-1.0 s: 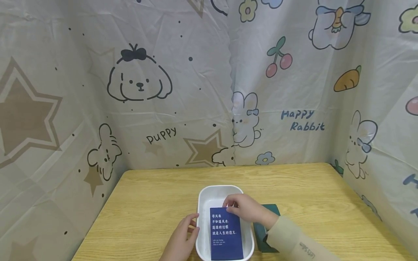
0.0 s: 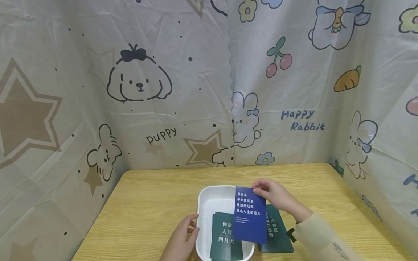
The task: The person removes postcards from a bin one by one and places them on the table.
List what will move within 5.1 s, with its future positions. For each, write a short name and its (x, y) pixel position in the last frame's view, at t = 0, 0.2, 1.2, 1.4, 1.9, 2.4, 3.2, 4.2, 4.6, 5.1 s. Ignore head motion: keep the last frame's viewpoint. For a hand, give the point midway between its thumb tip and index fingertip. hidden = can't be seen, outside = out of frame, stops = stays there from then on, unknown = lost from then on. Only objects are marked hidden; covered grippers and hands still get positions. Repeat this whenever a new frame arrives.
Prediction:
blue postcard with white text: (251, 214) (257, 214) (271, 221) (271, 223) (271, 224) (270, 225) stops
right hand: (247, 187) (252, 188) (262, 195) (260, 197) (259, 198) (259, 200) stops

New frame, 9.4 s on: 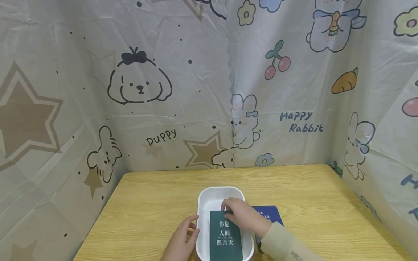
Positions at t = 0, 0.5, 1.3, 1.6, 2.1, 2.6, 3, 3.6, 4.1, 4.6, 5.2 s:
green postcard with large white characters: (226, 236) (225, 234) (245, 215) (255, 215) (268, 219) (271, 222) (271, 223) stops
right hand: (218, 210) (218, 207) (238, 188) (246, 189) (256, 192) (259, 195) (258, 197) (258, 200) stops

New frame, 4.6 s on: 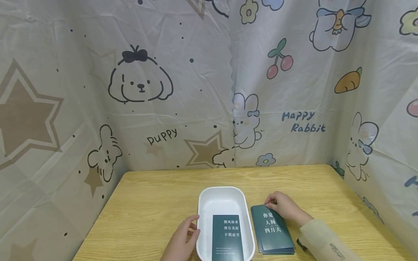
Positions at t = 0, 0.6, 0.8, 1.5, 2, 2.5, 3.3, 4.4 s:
right hand: (260, 202) (259, 202) (259, 203) (259, 204) (259, 203) (248, 198) (220, 213) (222, 219)

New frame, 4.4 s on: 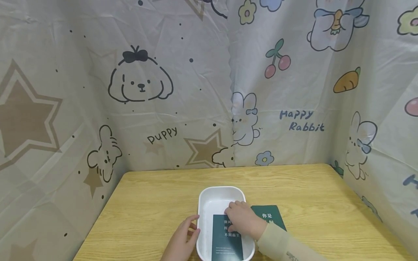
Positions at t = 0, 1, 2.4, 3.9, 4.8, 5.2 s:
teal postcard with small white text: (227, 238) (225, 236) (253, 205) (267, 217) (268, 220) (268, 220)
left hand: (197, 218) (197, 218) (198, 210) (198, 213) stops
right hand: (222, 219) (217, 212) (245, 181) (257, 194) (256, 197) (256, 198)

